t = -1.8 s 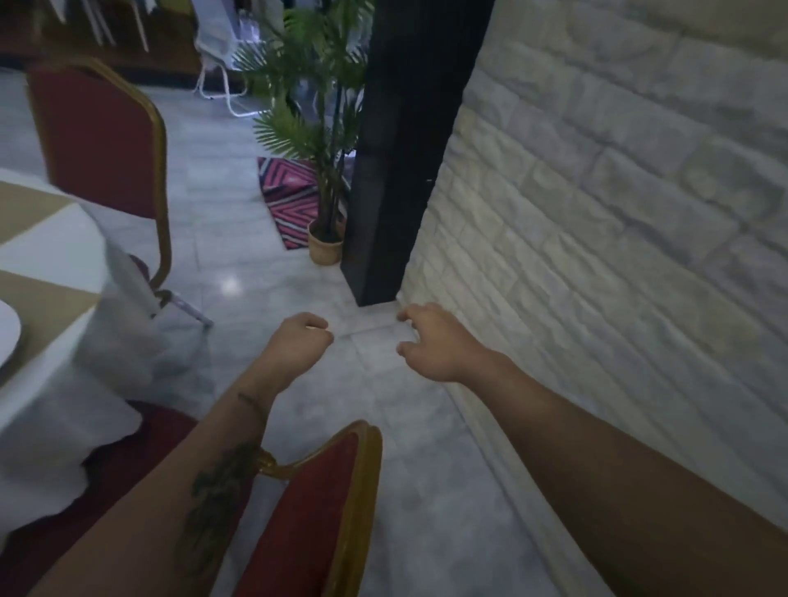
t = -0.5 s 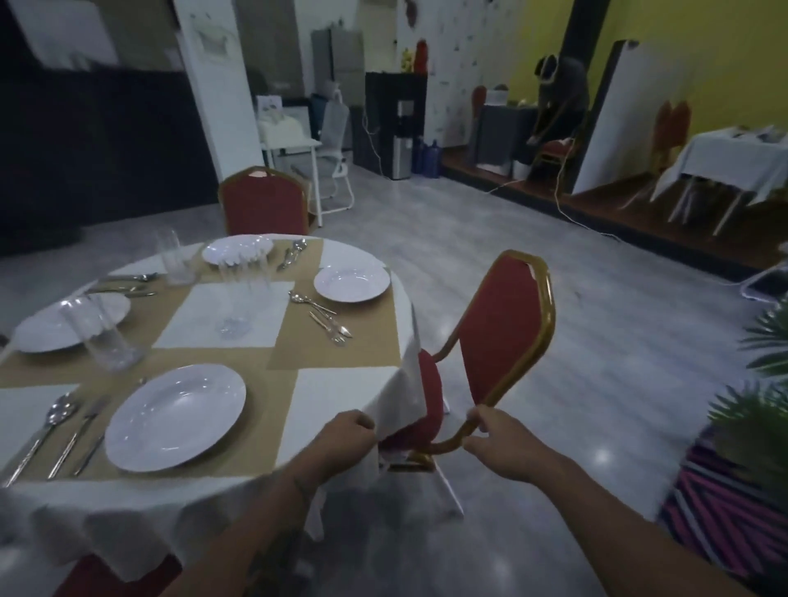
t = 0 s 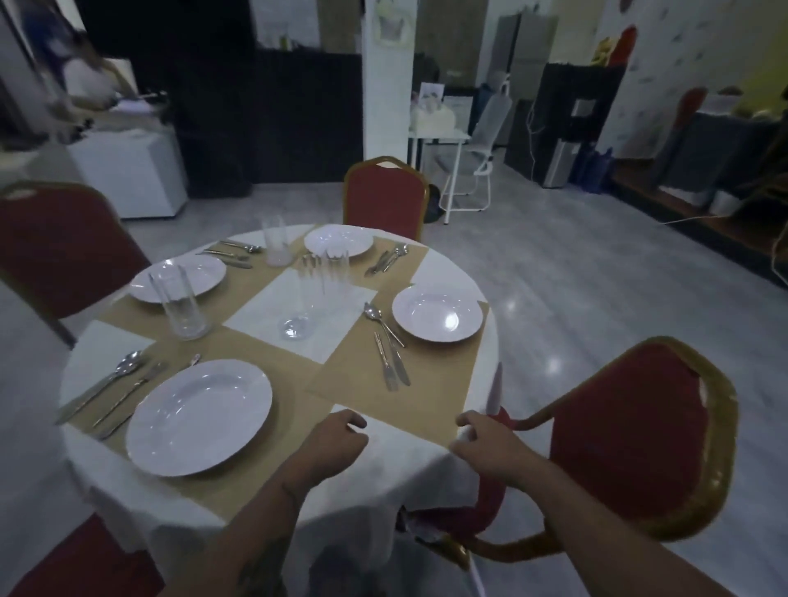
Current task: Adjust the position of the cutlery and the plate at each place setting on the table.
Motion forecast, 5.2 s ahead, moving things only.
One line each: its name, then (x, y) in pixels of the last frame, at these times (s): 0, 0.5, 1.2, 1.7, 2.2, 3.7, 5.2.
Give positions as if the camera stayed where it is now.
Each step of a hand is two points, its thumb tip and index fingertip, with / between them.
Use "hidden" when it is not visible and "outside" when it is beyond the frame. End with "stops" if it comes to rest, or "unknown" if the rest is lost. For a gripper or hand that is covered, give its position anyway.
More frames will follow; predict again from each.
silver fork: (385, 362) (385, 362) (348, 380) (339, 373) (363, 357) (335, 387) (419, 402)
silver table knife: (398, 361) (398, 361) (389, 364) (383, 370) (410, 369) (404, 362) (412, 374)
silver spoon: (383, 324) (383, 324) (383, 324) (383, 324) (383, 324) (397, 395) (406, 423)
left hand: (360, 437)/(366, 428) (383, 374)/(387, 357) (351, 381)/(352, 373) (332, 367)/(339, 364) (361, 357)/(363, 352) (332, 368)/(336, 383) (406, 411)/(408, 407)
right hand: (454, 443)/(456, 422) (420, 368)/(417, 353) (402, 366)/(389, 355) (386, 363)/(378, 359) (413, 371)/(415, 367) (396, 379)/(395, 383) (451, 377)/(446, 374)

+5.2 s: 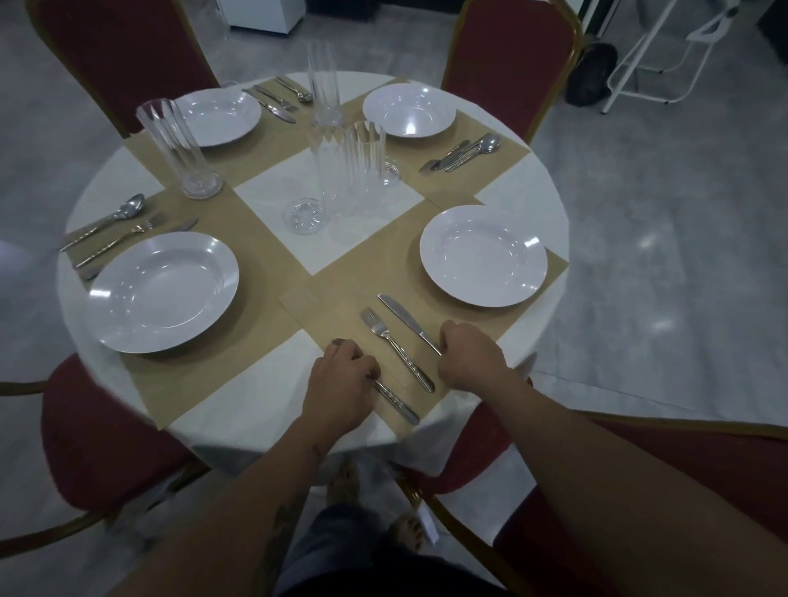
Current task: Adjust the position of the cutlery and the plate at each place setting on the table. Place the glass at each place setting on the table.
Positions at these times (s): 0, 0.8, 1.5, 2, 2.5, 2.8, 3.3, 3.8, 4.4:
silver table knife: (412, 327) (416, 331) (416, 343) stops
white plate: (483, 256) (483, 256) (483, 256) (478, 255) (475, 277) stops
left hand: (371, 378)/(378, 373) (405, 370)/(415, 363) (402, 378)/(413, 365) (379, 351)/(394, 341) (418, 312)/(419, 289) (416, 306)/(419, 285) (371, 301)/(376, 281) (291, 238)/(289, 218) (309, 226)/(291, 183)
right hand: (449, 358)/(446, 350) (451, 363)/(443, 354) (460, 348)/(455, 349) (495, 312)/(490, 301) (491, 336)/(486, 327) (503, 338)/(495, 337) (492, 346)/(492, 347) (330, 183)/(356, 172) (300, 146)/(337, 147)

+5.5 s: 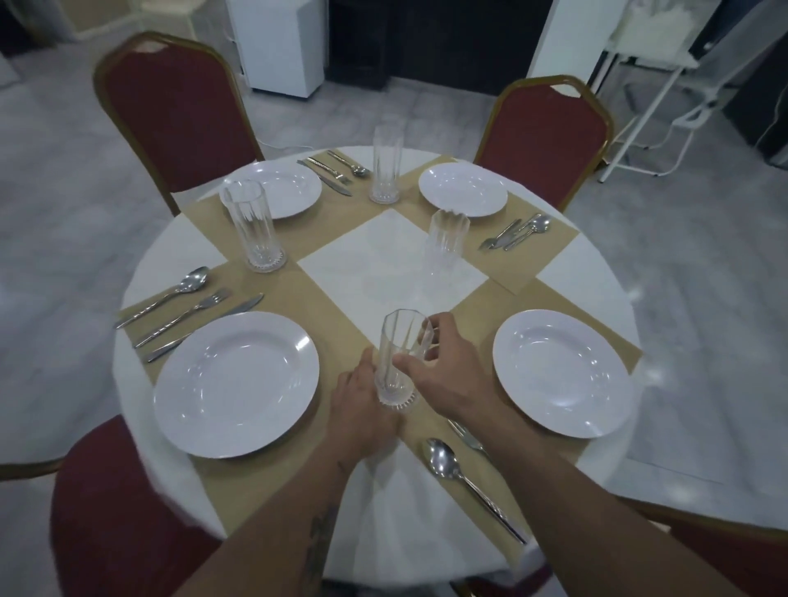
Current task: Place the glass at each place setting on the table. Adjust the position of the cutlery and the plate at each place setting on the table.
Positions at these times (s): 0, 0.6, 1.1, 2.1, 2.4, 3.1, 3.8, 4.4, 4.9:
left hand: (410, 403)/(380, 355) (382, 421)/(375, 399) (518, 452)/(525, 456) outside outside outside (649, 211)/(633, 211) (547, 234)/(523, 235) (539, 252)/(534, 244)
right hand: (396, 352)/(421, 330) (413, 388)/(440, 338) (583, 445)/(599, 408) outside outside outside (657, 201)/(626, 195) (553, 215)/(531, 211) (534, 220)/(520, 214)

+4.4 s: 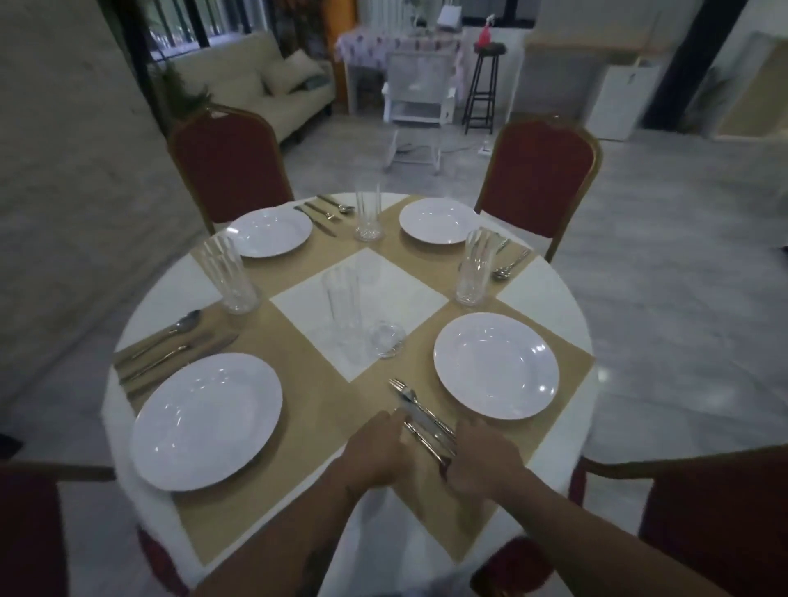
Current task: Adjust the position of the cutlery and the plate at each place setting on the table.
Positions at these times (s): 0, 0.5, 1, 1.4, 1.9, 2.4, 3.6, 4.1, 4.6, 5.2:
silver spoon: (426, 443) (433, 462) (381, 451) (374, 442) (409, 487) stops
silver fork: (421, 407) (421, 407) (420, 403) (425, 412) (438, 421) hidden (440, 480) stops
silver table knife: (425, 423) (425, 423) (425, 423) (425, 423) (425, 423) (425, 423) (443, 442) (442, 436) (448, 444) (448, 444)
left hand: (403, 447)/(409, 422) (403, 464)/(406, 448) (354, 458)/(355, 454) (384, 472)/(380, 469) (431, 514)/(426, 502) (437, 507)/(425, 479) (442, 519)/(429, 490) (443, 520)/(427, 494) (436, 494)/(426, 472) (482, 417)/(473, 410)
right hand: (443, 464)/(456, 439) (453, 456)/(465, 437) (434, 426)/(428, 408) (441, 445)/(442, 424) (453, 444)/(448, 415) (450, 459)/(426, 408) (481, 475)/(482, 459) (484, 469)/(484, 460) (550, 435)/(541, 437) (567, 420)/(554, 423)

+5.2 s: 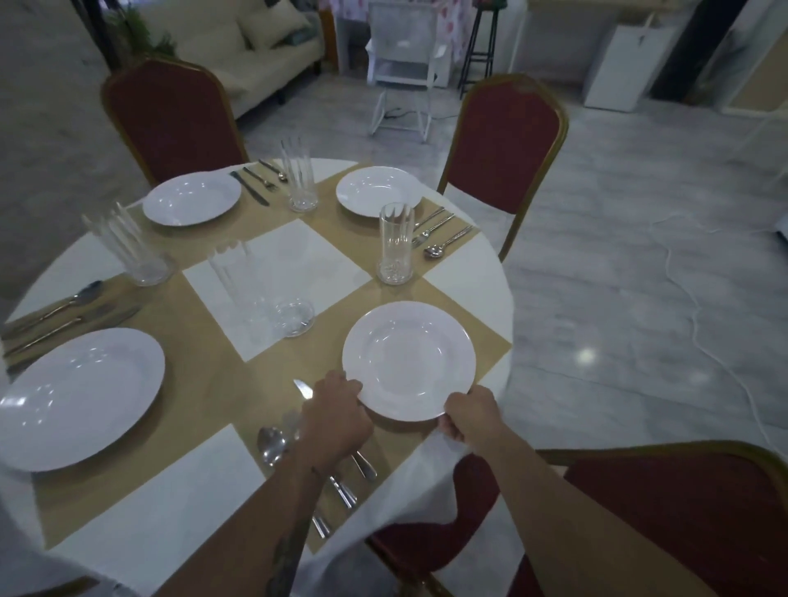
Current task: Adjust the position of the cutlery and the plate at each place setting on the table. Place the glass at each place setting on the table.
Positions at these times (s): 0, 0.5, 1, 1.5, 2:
left hand: (357, 405)/(360, 396) (355, 416)/(356, 400) (300, 397)/(297, 369) (236, 320)/(216, 297) (253, 293)/(234, 290)
right hand: (454, 411)/(443, 413) (451, 417)/(444, 418) (433, 359)/(442, 326) (291, 331)/(306, 295) (275, 326)/(307, 302)

